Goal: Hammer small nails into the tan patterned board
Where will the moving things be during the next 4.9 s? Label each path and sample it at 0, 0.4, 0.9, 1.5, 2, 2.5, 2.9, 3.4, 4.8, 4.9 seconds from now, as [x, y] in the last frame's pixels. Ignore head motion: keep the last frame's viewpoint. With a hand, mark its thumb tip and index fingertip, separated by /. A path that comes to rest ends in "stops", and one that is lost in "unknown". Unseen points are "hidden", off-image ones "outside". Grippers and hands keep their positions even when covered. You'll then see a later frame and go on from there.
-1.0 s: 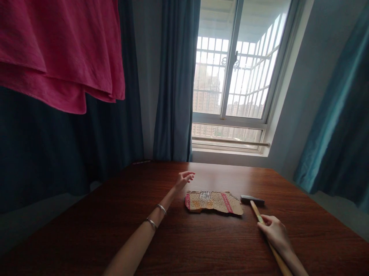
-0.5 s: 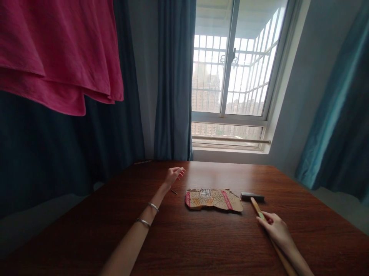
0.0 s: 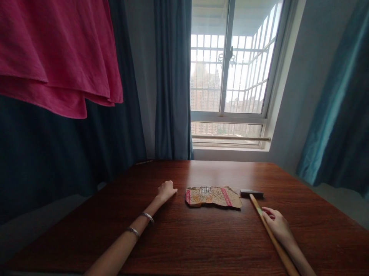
small metal nail: [182, 188] [188, 185] [197, 183] [214, 201] [213, 186] [211, 187] stops
left hand: [176, 190]/[173, 190] [171, 193]/[171, 192] [197, 186]/[195, 189] [216, 206]/[215, 209] [208, 189]/[209, 181] [211, 189]/[212, 185] [210, 190]/[212, 187] stops
right hand: [264, 212]/[262, 209] [264, 212]/[262, 210] [240, 203]/[235, 201] [214, 204]/[212, 205] [213, 185]/[212, 186] [213, 187]/[210, 188] [213, 188]/[210, 189] [213, 189]/[210, 190] [230, 187]/[227, 185] [239, 192]/[237, 189]

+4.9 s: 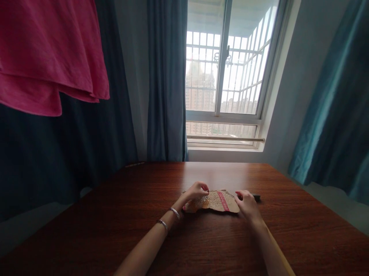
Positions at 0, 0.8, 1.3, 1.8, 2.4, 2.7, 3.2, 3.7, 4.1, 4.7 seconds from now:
wooden-handled hammer: [257, 199] [258, 205] [227, 201] [222, 200] [220, 200] stops
right hand: [237, 196]/[235, 193] [255, 207]/[256, 211] [226, 200]/[222, 196] [221, 197]/[217, 192] [219, 198]/[215, 193] stops

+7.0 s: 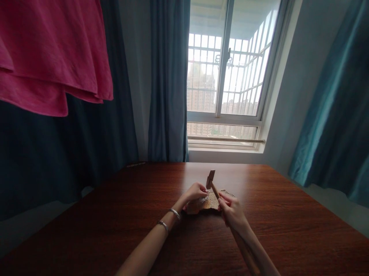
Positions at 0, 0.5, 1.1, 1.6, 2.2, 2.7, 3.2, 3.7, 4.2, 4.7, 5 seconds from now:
wooden-handled hammer: [219, 199] [219, 200] [222, 201] [225, 201] [222, 201] [217, 199] [211, 200] stops
left hand: [208, 195]/[205, 197] [207, 195]/[206, 198] [207, 196]/[206, 197] [197, 191]/[200, 182] [200, 199]/[199, 195] [200, 198]/[199, 199] stops
right hand: [218, 198]/[215, 193] [219, 199]/[216, 193] [221, 200]/[218, 193] [226, 201]/[223, 193] [223, 202]/[220, 194] [218, 200]/[215, 192] [211, 199]/[208, 193] [213, 199]/[209, 193] [210, 201]/[207, 194] stops

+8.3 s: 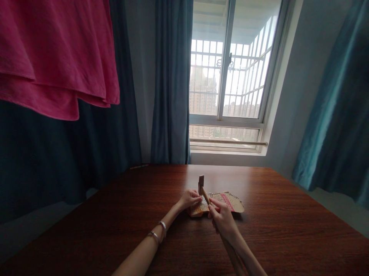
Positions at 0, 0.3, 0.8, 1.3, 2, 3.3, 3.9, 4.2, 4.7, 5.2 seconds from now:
wooden-handled hammer: [209, 205] [210, 204] [211, 200] [211, 201] [221, 199] [221, 200] [221, 202] [221, 201] [219, 199] [214, 203]
right hand: [209, 204]/[206, 197] [209, 202]/[205, 197] [209, 200]/[206, 194] [210, 201]/[207, 195] [221, 200]/[218, 193] [222, 200]/[219, 194] [222, 203]/[219, 195] [220, 202]/[218, 194] [218, 199]/[216, 192] [214, 203]/[212, 195]

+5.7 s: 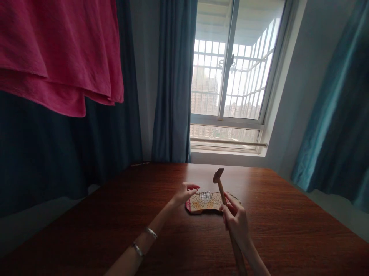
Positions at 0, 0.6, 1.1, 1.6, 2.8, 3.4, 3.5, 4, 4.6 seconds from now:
wooden-handled hammer: [224, 200] [226, 206] [228, 205] [224, 205] [224, 203] [230, 201] [233, 202] [201, 216] [148, 216]
left hand: [196, 190]/[200, 189] [204, 199]/[204, 187] [213, 197]/[213, 194] [212, 196]/[213, 195] [211, 196]/[212, 196] [204, 192]/[205, 185] [199, 193]/[199, 183] [196, 213]/[196, 220] [159, 194]/[157, 203]
right hand: [223, 204]/[224, 192] [226, 207]/[226, 197] [228, 207]/[227, 197] [224, 206]/[224, 195] [224, 203]/[221, 193] [230, 203]/[228, 193] [231, 204]/[231, 193] [201, 229]/[197, 211] [148, 250]/[152, 227]

